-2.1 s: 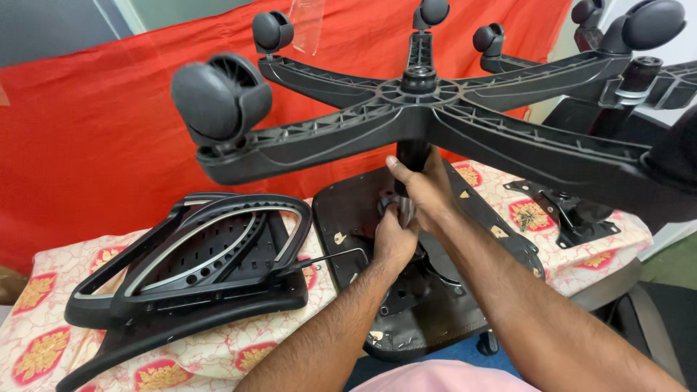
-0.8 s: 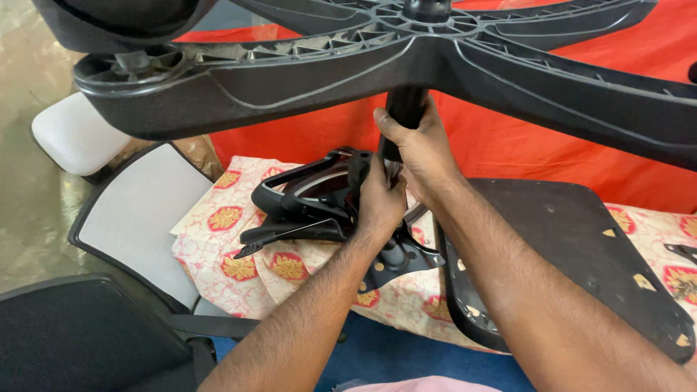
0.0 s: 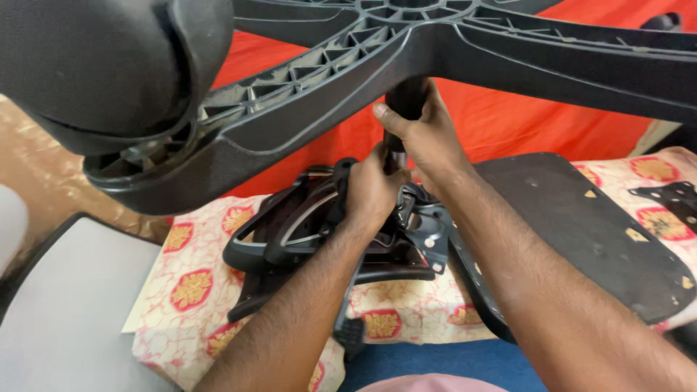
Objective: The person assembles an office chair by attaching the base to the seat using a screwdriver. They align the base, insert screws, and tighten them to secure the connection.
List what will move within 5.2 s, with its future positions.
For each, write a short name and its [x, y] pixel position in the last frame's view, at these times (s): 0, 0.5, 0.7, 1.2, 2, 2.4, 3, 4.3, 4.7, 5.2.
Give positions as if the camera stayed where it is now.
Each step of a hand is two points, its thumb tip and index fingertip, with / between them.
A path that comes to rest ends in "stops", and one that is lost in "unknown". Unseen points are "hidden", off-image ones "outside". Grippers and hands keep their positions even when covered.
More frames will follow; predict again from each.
black five-star wheeled chair base with gas lift and mounting plate: [416, 38] [520, 54] [549, 55] [587, 60] [585, 57] [581, 60] [565, 69] [551, 78] [544, 85] [544, 86]
left hand: [414, 170]/[395, 156] [478, 191]/[484, 168] [513, 195]/[498, 183] [508, 266]/[514, 238] [536, 250]/[544, 205] [547, 239]/[548, 200] [564, 237]/[562, 199] [582, 117]/[551, 110] [570, 108]/[540, 107] [571, 108]/[541, 109]
right hand: [378, 109]/[398, 80] [471, 127]/[495, 107] [494, 127]/[517, 105] [521, 128]/[547, 106] [514, 112]/[538, 106] [519, 110]/[524, 110] [527, 126]/[526, 113] [537, 228]/[556, 201] [543, 232]/[554, 202] [585, 214]/[584, 176]

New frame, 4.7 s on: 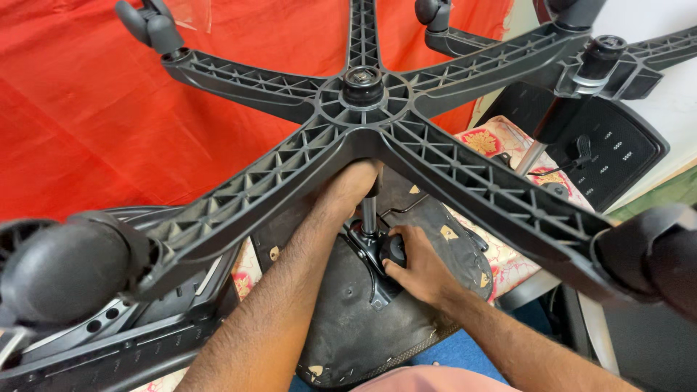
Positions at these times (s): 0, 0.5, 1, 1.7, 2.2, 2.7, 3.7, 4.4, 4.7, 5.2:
black five-star wheeled chair base with gas lift and mounting plate: [364, 124] [365, 124] [359, 121] [371, 128] [381, 127] [389, 135] [375, 122] [374, 127] [365, 129] [364, 126]
left hand: [387, 148]/[367, 141] [387, 148]/[369, 144] [381, 141]/[369, 138] [403, 162]/[394, 156] [408, 170]/[398, 165] [404, 171]/[392, 169] [382, 158]/[369, 160] [359, 299]/[345, 273] [360, 300]/[347, 281] [363, 296]/[350, 282]
right hand: [387, 265]/[393, 232] [418, 238]/[413, 203] [407, 200]/[422, 199] [361, 186]/[361, 177] [371, 206]/[395, 183] [366, 213]/[397, 182] [359, 209]/[363, 199] [417, 268]/[417, 241] stops

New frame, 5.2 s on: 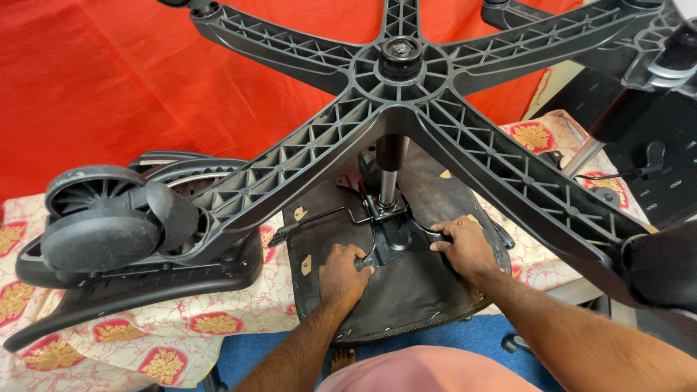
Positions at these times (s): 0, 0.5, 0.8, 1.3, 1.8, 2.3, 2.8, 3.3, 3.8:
black five-star wheeled chair base with gas lift and mounting plate: [399, 99] [397, 98] [398, 97] [399, 94] [403, 90] [405, 86] [414, 86] [417, 88] [416, 91]

